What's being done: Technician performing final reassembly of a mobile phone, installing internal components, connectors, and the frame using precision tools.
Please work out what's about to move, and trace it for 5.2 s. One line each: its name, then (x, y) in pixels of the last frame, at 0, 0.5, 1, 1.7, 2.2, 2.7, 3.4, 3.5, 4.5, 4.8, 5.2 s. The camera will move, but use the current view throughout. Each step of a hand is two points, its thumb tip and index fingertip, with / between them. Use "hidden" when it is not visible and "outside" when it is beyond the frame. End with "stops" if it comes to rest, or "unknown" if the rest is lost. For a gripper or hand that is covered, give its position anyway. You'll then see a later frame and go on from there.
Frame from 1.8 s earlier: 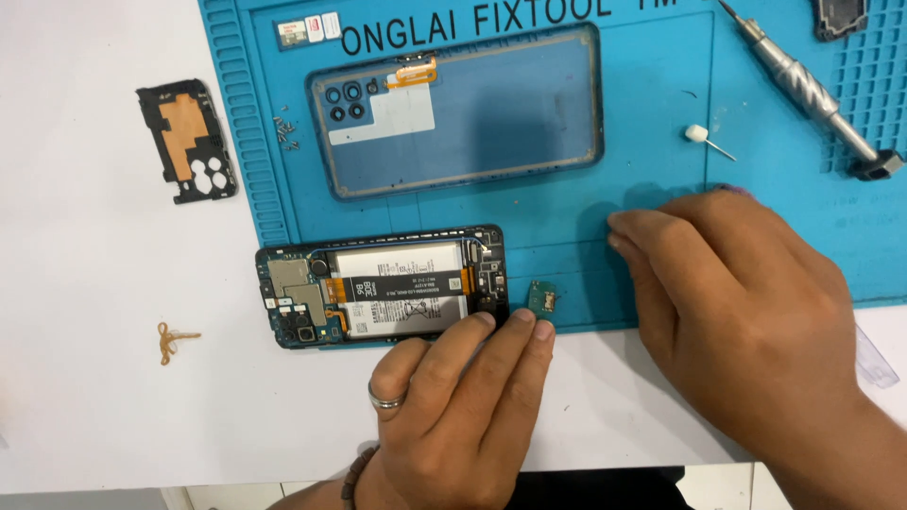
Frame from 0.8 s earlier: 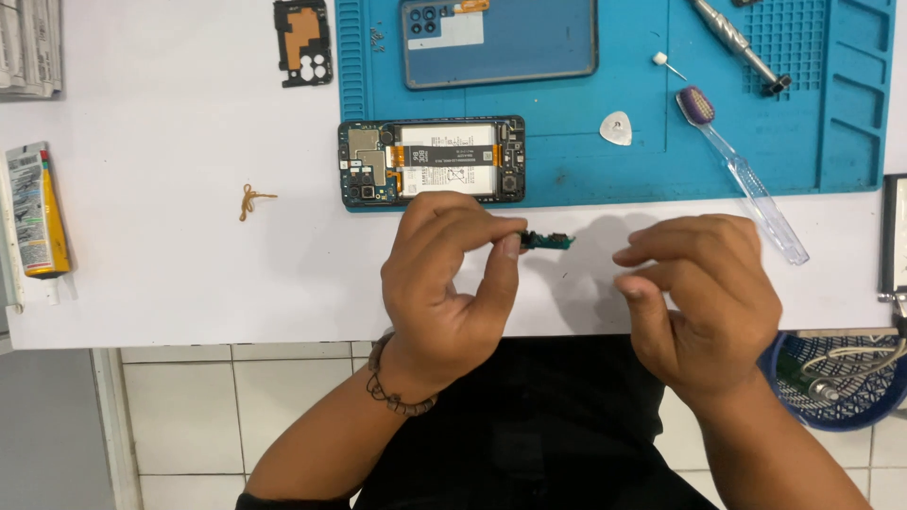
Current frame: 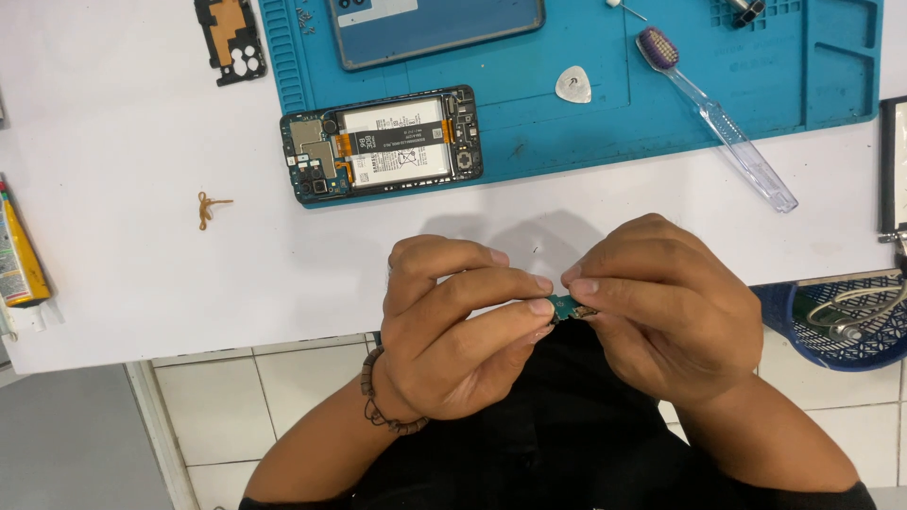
small green circuit board: (565, 307) (568, 313) (539, 251) (540, 270) (526, 278) (517, 277) (504, 285) (515, 285) (255, 162) (195, 134) (195, 134)
clear toothbrush with purple bristles: (716, 119) (716, 119) (705, 114) (625, 271) (593, 259) (643, 228) (598, 221) (571, 282) (621, 130) (675, 134) (675, 134)
left hand: (536, 320)/(542, 309) (561, 345)/(552, 318) (524, 263)/(531, 230) (529, 272)/(533, 265) (512, 271)/(520, 268) (506, 272)/(509, 271) (500, 278)/(501, 279) (505, 280)/(509, 280) (236, 165)/(194, 134) (328, 221)/(267, 128) (311, 206)/(245, 104)
right hand: (589, 299)/(584, 288) (601, 295)/(592, 289) (701, 127)/(732, 113) (633, 269)/(622, 252) (602, 262)/(599, 255) (640, 230)/(635, 226) (612, 240)/(607, 241) (595, 259)/(590, 255) (596, 148)/(596, 81) (422, 226)/(368, 100) (409, 212)/(370, 84)

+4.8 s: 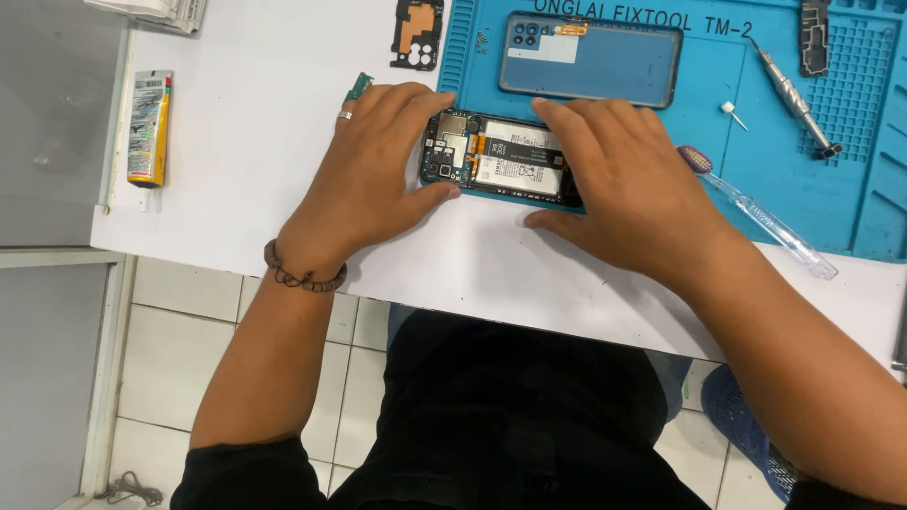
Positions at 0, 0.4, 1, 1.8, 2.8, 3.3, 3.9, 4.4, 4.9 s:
opened black phone chassis: (505, 157) (505, 151) (596, 43) (583, 117) (574, 68) (564, 61) (588, 40) (656, 15) outside
display panel with flex cable: hidden hidden hidden hidden hidden hidden (532, 43) (559, 25) (525, 23)
left hand: (455, 194)/(450, 103) (457, 174)/(465, 76) outside/(683, 7) (547, 51)/(620, 52) (571, 45)/outside (575, 51)/outside (565, 64)/outside (557, 52)/outside (517, 16)/outside
right hand: (531, 223)/(543, 108) (524, 209)/(544, 97) (612, 155)/(692, 23) (630, 114)/(703, 53) (578, 191)/(668, 25) (575, 185)/(654, 40) (630, 142)/(698, 33) (694, 123)/(759, 13) (815, 76)/outside

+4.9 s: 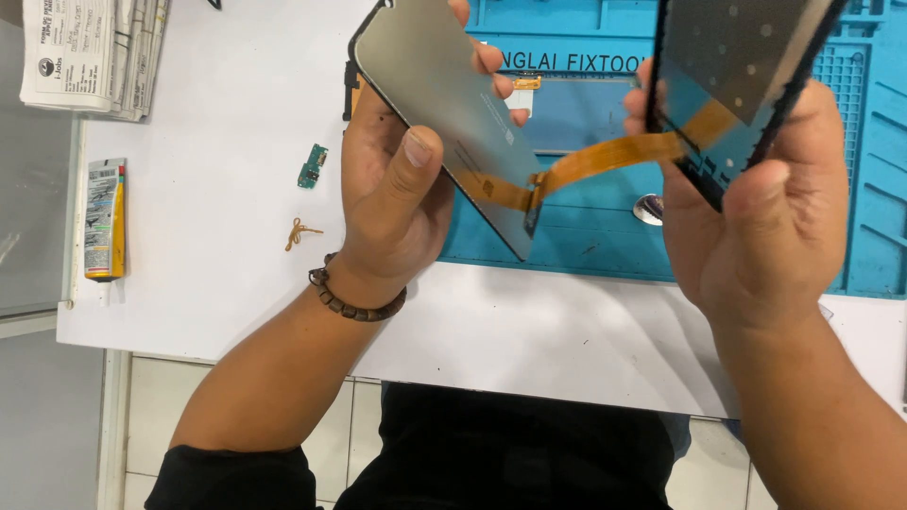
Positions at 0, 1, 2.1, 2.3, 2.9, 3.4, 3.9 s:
opened black phone chassis: (737, 64) (607, 76) (528, 147) (525, 150) (527, 177) (514, 178) (480, 224)
display panel with flex cable: (446, 125) (234, 147) (259, 188) stops
clear toothbrush with purple bristles: (772, 281) (772, 281) (772, 281) (772, 281) (715, 256) (862, 187) (820, 177)
left hand: (422, 141)/(450, 23) (222, 124)/(218, 70) (358, 190)/(379, 72) (542, 111)/(556, 38) (536, 132)/(549, 109) (533, 146)/(553, 107) (431, 174)/(502, 146)
right hand: (757, 180)/(738, 81) (754, 116)/(600, 94) (658, 162)/(547, 184) (641, 175)/(552, 193) (779, 288)/(787, 270) (863, 231)/outside (639, 504)/(607, 415)

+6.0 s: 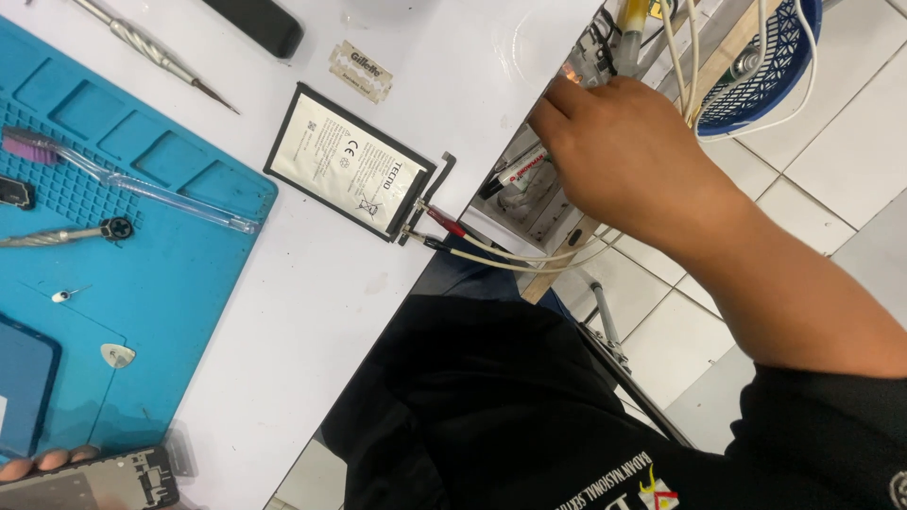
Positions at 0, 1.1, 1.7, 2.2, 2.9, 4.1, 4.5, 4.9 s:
opened black phone chassis: hidden (61, 498) outside outside outside outside outside outside
metal tweezers: hidden hidden hidden hidden hidden hidden (153, 417) (154, 398)
right hand: (589, 138)/(545, 116) (573, 161)/(564, 131) (529, 170)/(516, 144) (538, 142)/(538, 122) outside outside (177, 412)/(139, 414) (186, 381)/(135, 405)

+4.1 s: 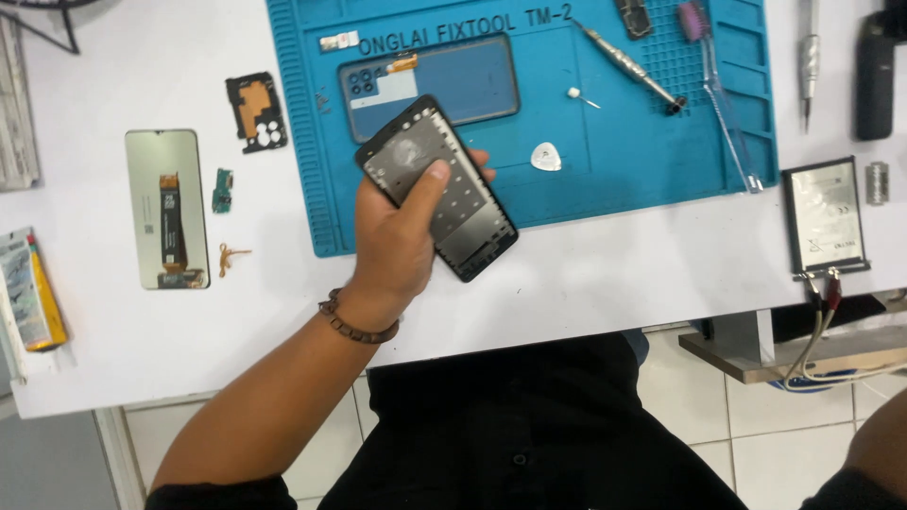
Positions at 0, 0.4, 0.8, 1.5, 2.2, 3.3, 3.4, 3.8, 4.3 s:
opened black phone chassis: (438, 188) (456, 155) (446, 149) (446, 144) (439, 144) (439, 152) (436, 153) (439, 157) (445, 163)
metal tweezers: hidden (581, 231) (566, 217) (561, 213) (553, 207) (525, 176) (532, 186) (524, 176) (522, 169)
left hand: (443, 165)/(453, 139) (453, 131)/(461, 109) (446, 131)/(443, 105) (450, 129)/(462, 118) (445, 129)/(463, 122) (444, 138)/(459, 123) (443, 137)/(439, 105) (443, 142)/(433, 97) (447, 149)/(438, 100)
right hand: (854, 123)/(852, 149) (612, 245)/(592, 222) (610, 230)/(579, 213) (599, 223)/(576, 211) (588, 218)/(565, 205) (558, 190)/(535, 175) (568, 200)/(541, 187) (560, 193)/(531, 176) (558, 192)/(531, 171)

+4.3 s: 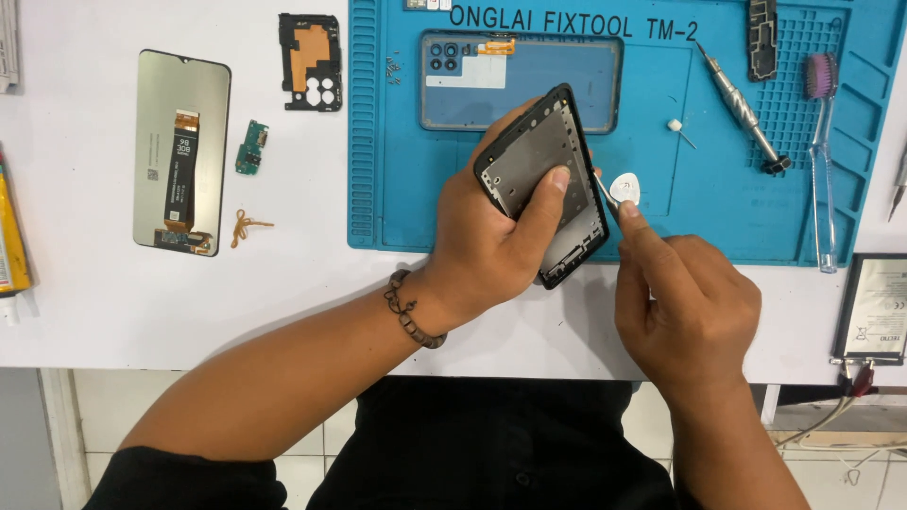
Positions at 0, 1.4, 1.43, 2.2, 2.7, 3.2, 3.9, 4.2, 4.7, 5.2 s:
opened black phone chassis: (544, 186) (548, 202) (547, 204) (559, 258) (563, 267) (574, 294) (574, 312) (563, 297) (555, 280) (569, 255)
metal tweezers: (612, 203) (614, 152) (612, 152) (730, 257) hidden hidden hidden (761, 276) outside (792, 165)
left hand: (556, 173)/(553, 109) (564, 189)/(573, 117) (563, 189)/(573, 117) (582, 238)/(586, 224) (587, 249)/(589, 231) (595, 275)/(612, 243) (599, 287)/(628, 271) (576, 255)/(616, 230) (560, 236)/(609, 204) (551, 205)/(614, 179)
right hand: (645, 235)/(627, 210) (647, 194)/(627, 161) (646, 192)/(627, 160) (735, 271)/(751, 253) (647, 428)/(631, 410) (571, 390)/(573, 381) (640, 433)/(603, 425) (769, 300)/(767, 209) (861, 166)/outside (773, 159)/(739, 131)

